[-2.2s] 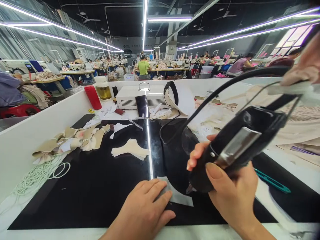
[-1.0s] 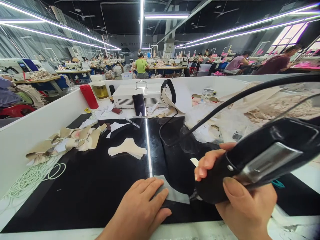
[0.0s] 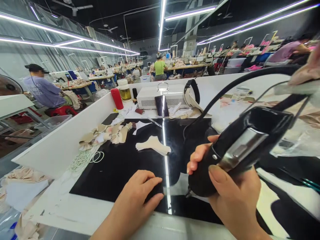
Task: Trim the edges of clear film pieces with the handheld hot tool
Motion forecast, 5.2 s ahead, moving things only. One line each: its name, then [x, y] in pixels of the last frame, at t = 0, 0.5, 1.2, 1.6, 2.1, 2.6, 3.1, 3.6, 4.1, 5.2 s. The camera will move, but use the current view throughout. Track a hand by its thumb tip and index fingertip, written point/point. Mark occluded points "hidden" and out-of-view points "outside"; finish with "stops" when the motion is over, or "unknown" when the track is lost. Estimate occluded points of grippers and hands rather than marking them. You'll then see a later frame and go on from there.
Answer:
black handheld hot tool: [238, 148] [213, 145] [209, 150] [211, 150] [209, 150] [208, 148] [209, 149] [208, 150] [212, 149] [203, 154]
clear three-armed film piece: [181, 187] [181, 193] [181, 195] [176, 192] [174, 193] [178, 196] [180, 197] [181, 197] [178, 195] [173, 194]
left hand: [158, 193]/[164, 181] [169, 194]/[171, 192] [171, 194]/[173, 193] [168, 192]/[169, 190] [166, 196]/[167, 191] [170, 205]/[170, 197] [173, 208]/[173, 199] [174, 207]/[174, 200] [169, 207]/[170, 198] [164, 202]/[166, 188]
right hand: [206, 161]/[211, 149] [184, 158]/[191, 149] [177, 162]/[190, 152] [184, 161]/[191, 150] [178, 161]/[190, 150] [179, 162]/[188, 151] [178, 162]/[190, 149] [185, 162]/[189, 148] [183, 160]/[188, 149] [177, 164]/[184, 152]

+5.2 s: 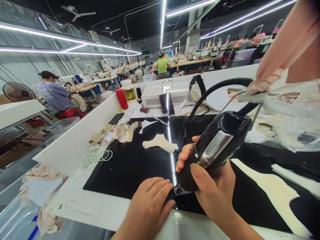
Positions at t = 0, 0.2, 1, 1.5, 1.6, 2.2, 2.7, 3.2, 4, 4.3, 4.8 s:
black handheld hot tool: [214, 149] [212, 150] [252, 137] [256, 136] [266, 134] [258, 134] [256, 136] [258, 141] [262, 155] [259, 154] [303, 147]
clear three-armed film piece: [182, 191] [182, 192] [198, 183] [208, 184] [212, 184] [213, 184] [212, 184] [211, 186] [206, 187] [203, 187] [212, 181]
left hand: [174, 198]/[174, 185] [175, 198]/[176, 186] [185, 192]/[189, 176] [205, 212]/[209, 175] [210, 213]/[213, 174] [211, 210]/[213, 174] [214, 218]/[215, 172] [214, 221]/[216, 172] [213, 222]/[216, 173] [211, 220]/[217, 175] [200, 195]/[194, 193]
right hand: [187, 160]/[193, 148] [184, 157]/[191, 146] [214, 144]/[225, 136] [220, 140]/[231, 129] [228, 140]/[239, 128] [225, 138]/[234, 127] [221, 138]/[231, 129] [226, 144]/[235, 133] [232, 160]/[235, 143] [224, 160]/[226, 145] [255, 144]/[274, 131]

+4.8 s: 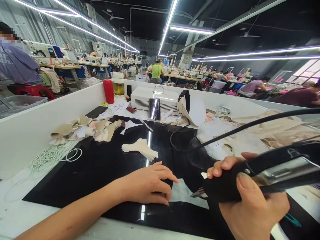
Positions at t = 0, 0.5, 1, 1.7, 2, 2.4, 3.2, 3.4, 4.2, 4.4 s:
black handheld hot tool: [265, 176] [269, 174] [255, 169] [241, 172] [236, 170] [234, 174] [249, 181] [255, 182] [246, 184] [240, 182]
clear three-armed film piece: [182, 193] [176, 189] [172, 189] [170, 194] [169, 196] [168, 197] [168, 197] [167, 193] [170, 199] [170, 199]
left hand: [170, 207]/[165, 204] [159, 173]/[160, 179] [165, 186]/[171, 181] [176, 236]/[184, 194] [174, 233]/[183, 194] [172, 233]/[184, 194] [169, 229]/[180, 188] [165, 220]/[177, 189] [176, 223]/[186, 196] [175, 224]/[187, 197]
right hand: [231, 167]/[244, 156] [232, 169]/[240, 158] [216, 164]/[227, 160] [205, 167]/[219, 162] [202, 167]/[216, 163] [201, 169]/[213, 166] [205, 178]/[218, 171] [215, 180]/[222, 172] [201, 179]/[218, 173] [201, 178]/[215, 173]

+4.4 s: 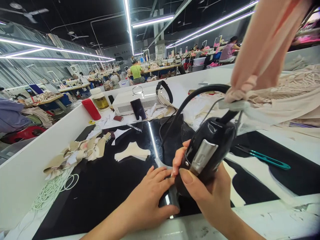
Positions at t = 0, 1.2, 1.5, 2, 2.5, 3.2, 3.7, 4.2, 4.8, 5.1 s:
black handheld hot tool: [205, 155] [196, 158] [187, 162] [190, 157] [188, 155] [178, 166] hidden [227, 139] [235, 133] [233, 134]
clear three-armed film piece: [171, 190] [182, 191] [179, 191] [176, 188] [176, 185] [174, 190] [178, 186] [176, 188] [178, 185] [179, 184]
left hand: [181, 212]/[186, 183] [173, 194]/[178, 190] [174, 194]/[176, 189] [174, 192]/[177, 187] [179, 213]/[184, 191] [181, 214]/[183, 192] [182, 217]/[180, 193] [182, 218]/[182, 185] stops
right hand: [175, 163]/[185, 155] [187, 164]/[192, 149] [182, 167]/[189, 149] [182, 161]/[189, 150] [187, 159]/[194, 142] [180, 171]/[186, 151] [198, 152]/[207, 137] [193, 148]/[202, 142] [200, 141]/[209, 136] [202, 141]/[211, 136]

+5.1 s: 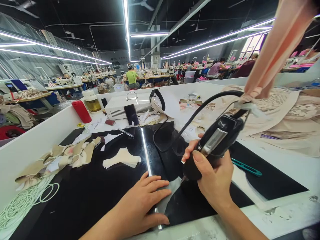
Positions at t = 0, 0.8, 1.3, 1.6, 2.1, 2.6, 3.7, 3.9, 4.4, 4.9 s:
black handheld hot tool: [213, 145] [210, 143] [206, 142] [207, 143] [202, 146] [167, 131] stops
clear three-armed film piece: [167, 193] [165, 191] [163, 192] [163, 192] [165, 192] [160, 192] [123, 157] stops
left hand: [171, 230]/[173, 195] [160, 201]/[167, 185] [153, 187]/[158, 179] [153, 187]/[157, 182] [154, 189]/[158, 185] [155, 185]/[155, 186] [120, 152]/[121, 146] [121, 153]/[124, 147] [118, 153]/[122, 148] [136, 168]/[142, 165]
right hand: [190, 149]/[198, 145] [188, 145]/[197, 140] [184, 145]/[194, 140] [184, 147]/[193, 141] [181, 150]/[189, 142] [202, 160]/[226, 150] [130, 151]/[130, 155] [130, 153]/[131, 157] [123, 186]/[122, 185] [214, 192]/[214, 196]

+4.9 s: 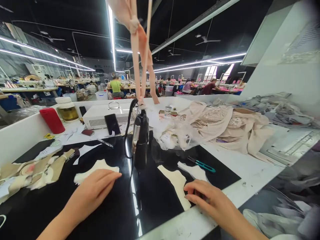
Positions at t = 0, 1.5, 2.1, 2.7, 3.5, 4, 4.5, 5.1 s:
clear three-armed film piece: [196, 172] [178, 168] [186, 144] [177, 212] [159, 219] [132, 218] [124, 218] [134, 211]
left hand: [114, 180]/[120, 176] [180, 223]/[178, 200] [178, 212]/[180, 198] [176, 194]/[169, 201] [158, 202]/[154, 204] [136, 198]/[128, 202] [130, 197]/[124, 201] [125, 202]/[132, 205]
right hand: [184, 193]/[184, 197] [184, 162]/[183, 167] [210, 145]/[202, 149] [183, 191]/[180, 196] [175, 214]/[173, 218] [155, 212]/[153, 224] [151, 210]/[147, 218] [155, 204]/[152, 212]

